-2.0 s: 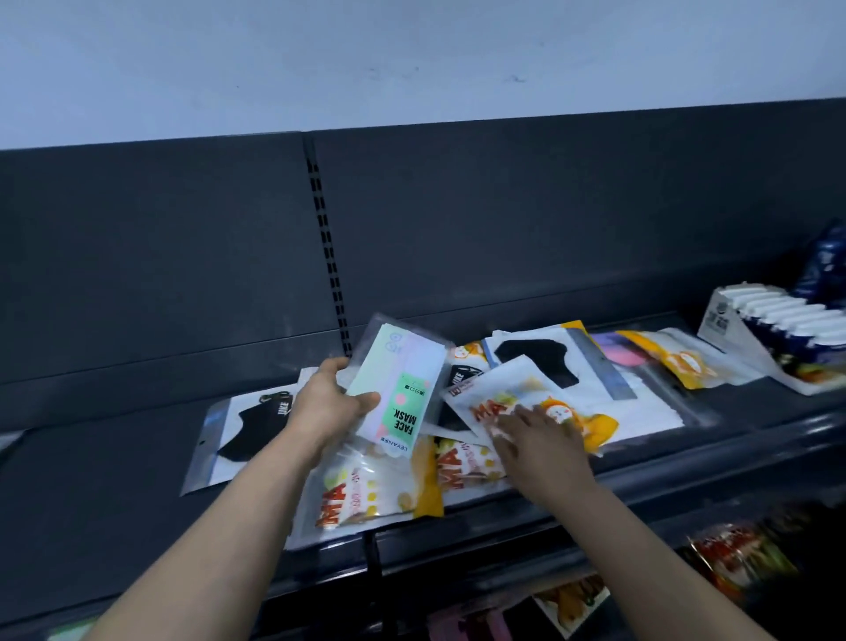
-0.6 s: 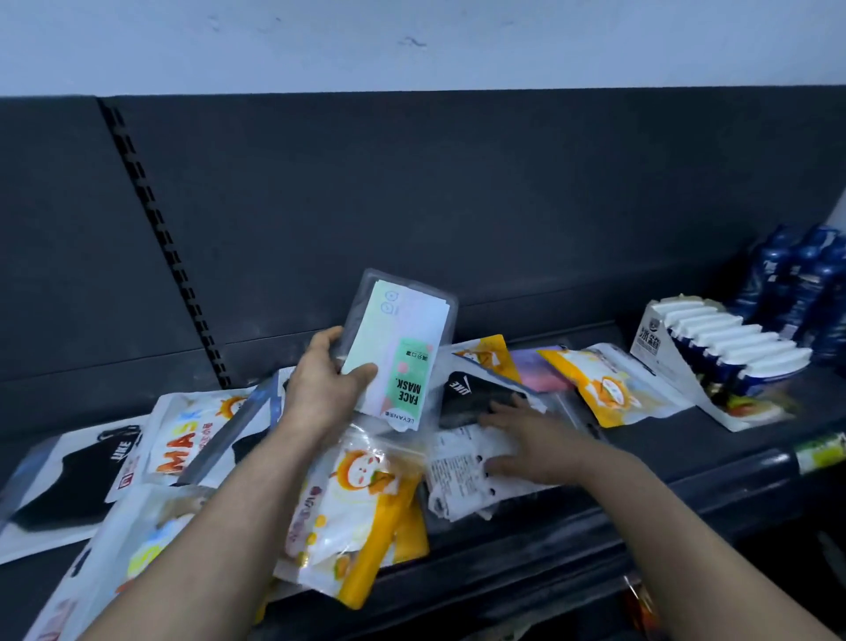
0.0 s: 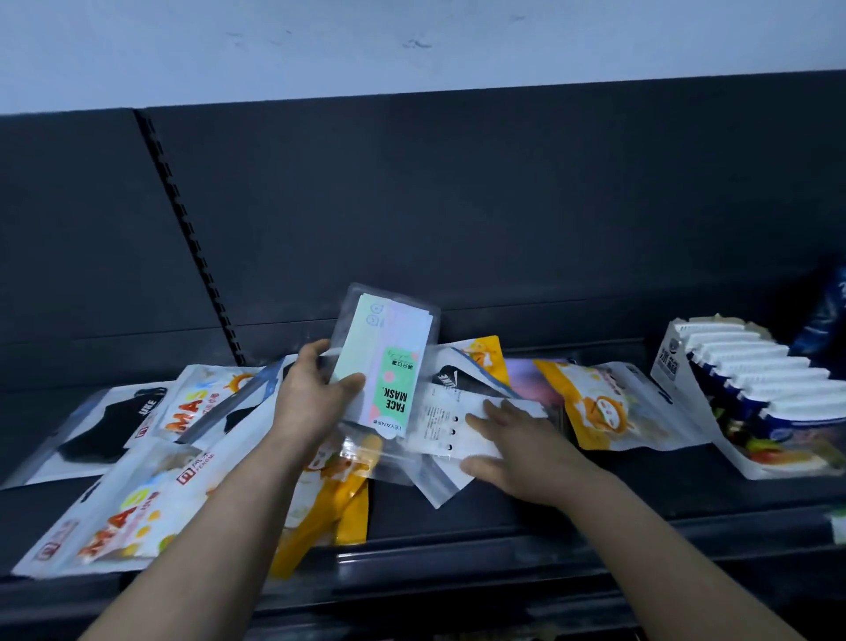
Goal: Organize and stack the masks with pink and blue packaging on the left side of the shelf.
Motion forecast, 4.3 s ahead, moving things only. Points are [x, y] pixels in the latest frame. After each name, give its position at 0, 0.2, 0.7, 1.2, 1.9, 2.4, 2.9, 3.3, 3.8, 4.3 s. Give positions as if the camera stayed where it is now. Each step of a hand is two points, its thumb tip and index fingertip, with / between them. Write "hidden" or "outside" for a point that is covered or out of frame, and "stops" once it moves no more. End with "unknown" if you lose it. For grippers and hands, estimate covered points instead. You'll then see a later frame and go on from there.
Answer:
pastel face mask pack with green label: [381, 367] [385, 368] [326, 330] [38, 433] outside outside outside outside outside outside
pastel face mask pack with green label: [469, 426] [472, 423] [452, 330] [169, 428] outside outside outside outside outside outside
left hand: [365, 374]/[331, 343] [364, 376]/[331, 343] [302, 348]/[261, 319] outside outside outside outside outside outside outside
right hand: [462, 467]/[463, 406] [469, 454]/[464, 402] [515, 375]/[484, 346] [259, 367]/[245, 338] outside outside outside outside outside outside

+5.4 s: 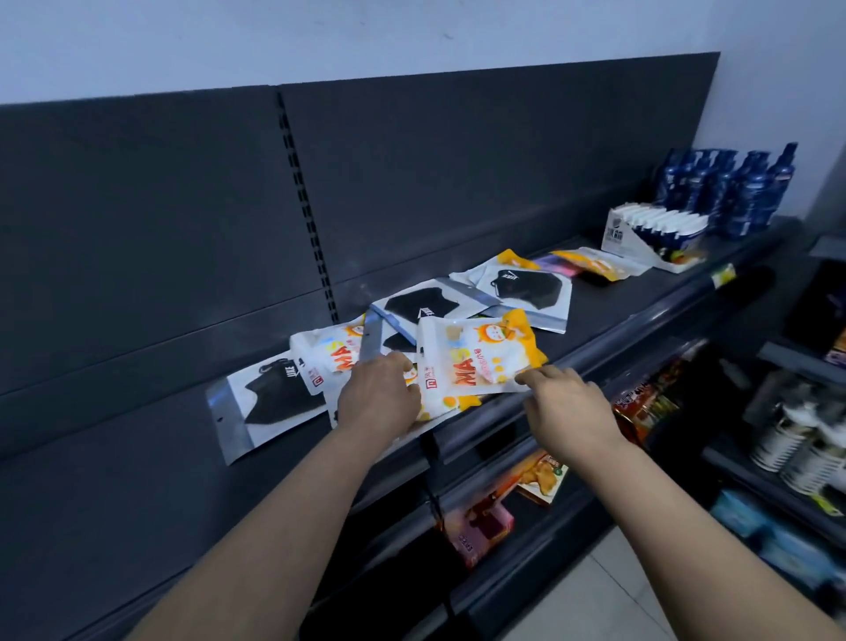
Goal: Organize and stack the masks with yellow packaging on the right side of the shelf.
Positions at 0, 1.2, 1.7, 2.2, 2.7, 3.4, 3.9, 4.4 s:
pink and purple mask pack: [555, 266] [555, 266] [555, 266] [555, 266] [555, 266] [538, 279] [548, 261] [542, 241]
large yellow mask pack: [601, 263] [601, 263] [621, 264] [617, 283] stops
left hand: [411, 376]/[408, 358] [478, 257]/[476, 250] [538, 257]/[535, 252] [555, 263]/[556, 272] [561, 251]/[546, 253] [512, 264]/[504, 262] [510, 245]/[511, 241] [473, 248]/[464, 232]
right hand: [534, 395]/[517, 370] [558, 271]/[547, 258] [601, 259]/[600, 271] [623, 259]/[604, 258] [622, 251]/[606, 251] [555, 268]/[532, 252] [559, 235]/[548, 230] [564, 209]/[551, 202]

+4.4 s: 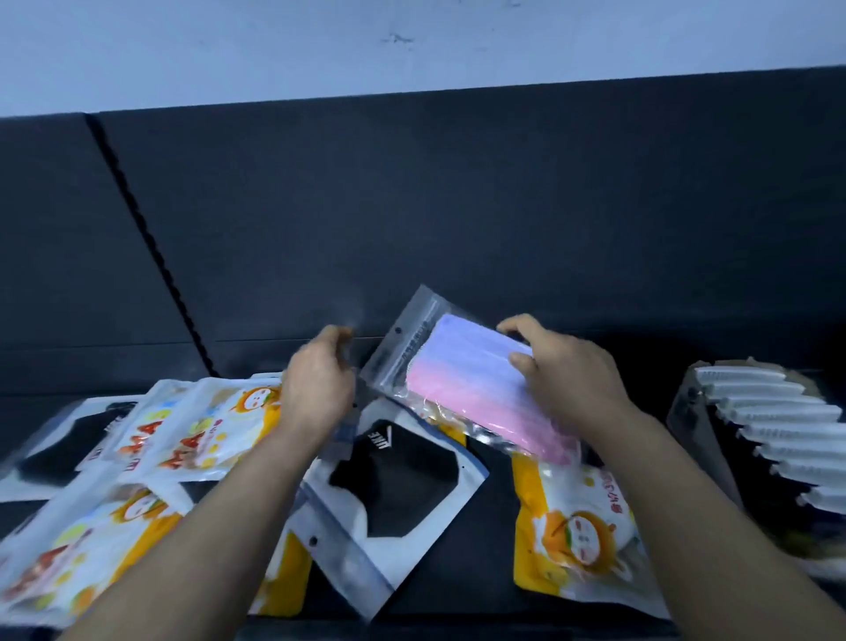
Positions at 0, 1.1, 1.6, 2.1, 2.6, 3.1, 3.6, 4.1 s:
pink and purple mask pack: [476, 383] [359, 420] [346, 460] [380, 423] [292, 412] [187, 427] [155, 449] [171, 422]
black mask pack: [66, 447] [66, 447] [66, 447] [66, 447] [82, 443] [79, 476] [46, 470] [62, 467]
large yellow mask pack: [86, 549] [86, 549] [109, 551] [218, 540] [212, 533] stops
left hand: [331, 363]/[347, 331] [178, 440]/[201, 423] [150, 536]/[171, 479] [217, 465]/[227, 452] [66, 477]/[83, 439] outside outside outside/[33, 447]
right hand: [520, 347]/[505, 327] [344, 422]/[346, 386] [318, 456]/[324, 430] [369, 417]/[373, 386] [271, 417]/[275, 380] [132, 429]/[149, 390] [81, 449]/[106, 412] [103, 423]/[117, 387]

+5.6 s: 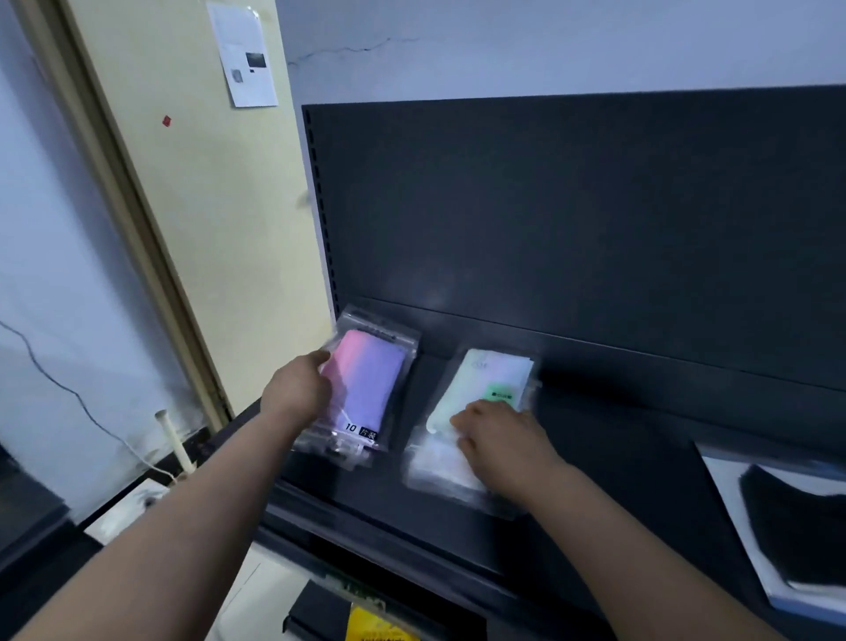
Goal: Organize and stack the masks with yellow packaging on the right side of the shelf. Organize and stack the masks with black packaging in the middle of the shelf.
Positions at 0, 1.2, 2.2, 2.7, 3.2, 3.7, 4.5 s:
left hand: [317, 377]/[328, 350] outside outside outside outside outside outside
right hand: [462, 430]/[459, 426] outside outside outside outside outside outside

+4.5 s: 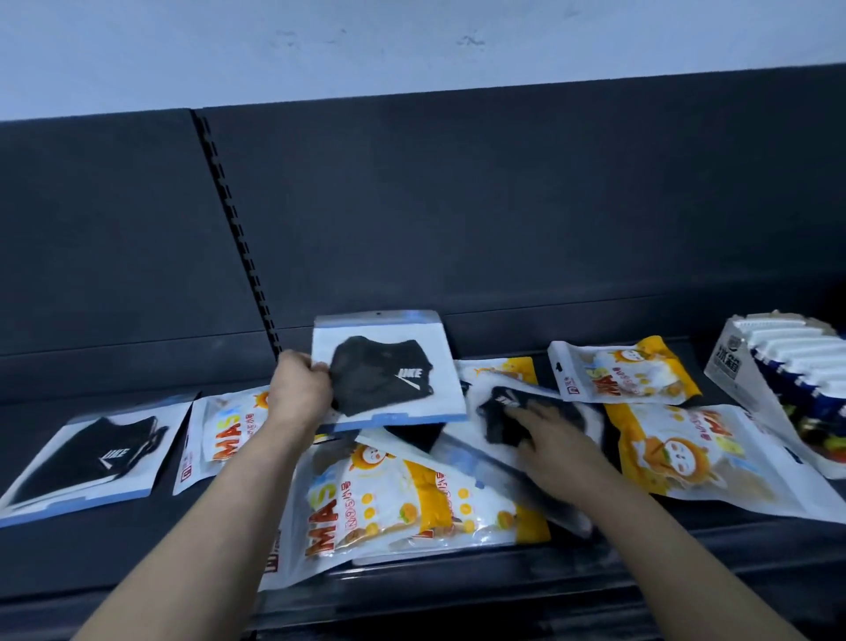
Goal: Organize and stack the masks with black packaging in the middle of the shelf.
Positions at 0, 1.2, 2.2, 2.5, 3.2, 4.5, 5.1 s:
black mask pack: [383, 371] [344, 384] [319, 382] [219, 401] [100, 458] hidden hidden
black mask pack: [522, 430] [486, 433] [474, 401] [389, 379] [251, 408] [119, 453] [53, 461]
black mask pack: [412, 437] [412, 437] [412, 437] [412, 437] [412, 437] [412, 437] [427, 405]
left hand: [317, 363]/[319, 377] [270, 381]/[276, 387] [244, 379]/[247, 387] [132, 407]/[134, 416] [57, 458]/[40, 429] [7, 431]/[29, 417] [320, 399]/[330, 387]
right hand: [524, 438]/[503, 402] [476, 432]/[464, 401] [491, 376]/[503, 331] [391, 360]/[395, 341] [198, 402]/[220, 379] [102, 440]/[127, 427] [433, 419]/[453, 415]

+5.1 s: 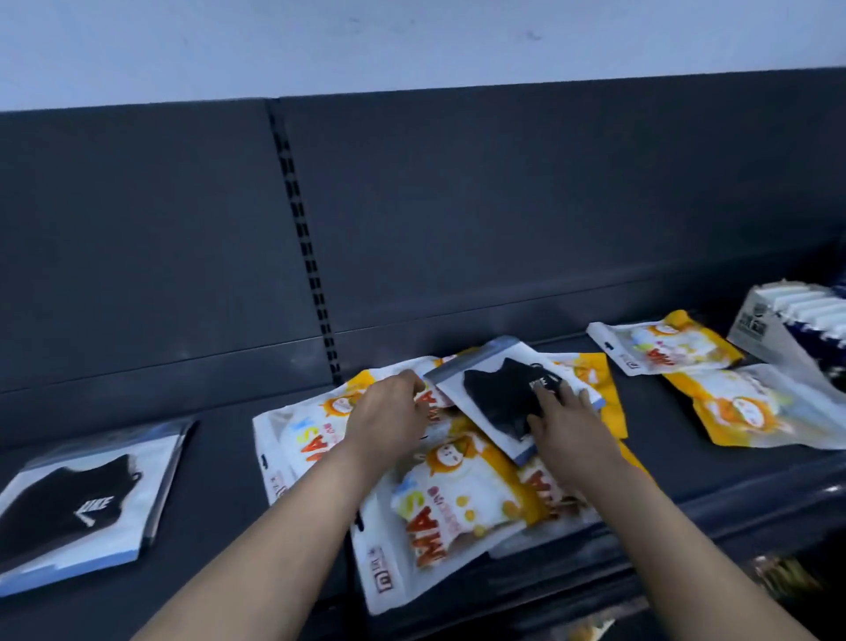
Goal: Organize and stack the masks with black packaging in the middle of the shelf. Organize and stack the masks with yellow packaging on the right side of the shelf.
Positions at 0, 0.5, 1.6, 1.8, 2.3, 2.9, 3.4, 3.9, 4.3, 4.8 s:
black mask pack: [513, 393] [531, 377] [328, 381] [296, 399] [186, 449] [105, 490] [74, 505] stops
small yellow mask pack: [311, 434] [311, 434] [311, 434] [311, 434] [311, 434] [309, 431] [307, 458] [318, 453] [292, 474] [272, 498]
small yellow mask pack: [423, 390] [423, 390] [423, 390] [423, 390] [423, 390] [423, 390] [423, 390] [439, 390] [401, 400] [392, 400]
large yellow mask pack: [449, 509] [449, 509] [425, 506] [491, 473] [573, 440] stops
left hand: [419, 397]/[419, 385] [468, 375]/[431, 369] [287, 386]/[282, 349] [257, 408]/[252, 371] [119, 459]/[122, 419] [8, 513]/[40, 464] [311, 456]/[315, 433] [349, 458]/[340, 429] [314, 452]/[280, 463] [291, 467]/[262, 455]
right hand: [536, 403]/[537, 399] [543, 395]/[539, 389] [440, 499]/[427, 451] [499, 470]/[486, 430] [316, 478]/[297, 464] [270, 471]/[278, 442] [410, 455]/[393, 416] [504, 423]/[490, 374] [409, 424]/[402, 403] [383, 423]/[384, 408]

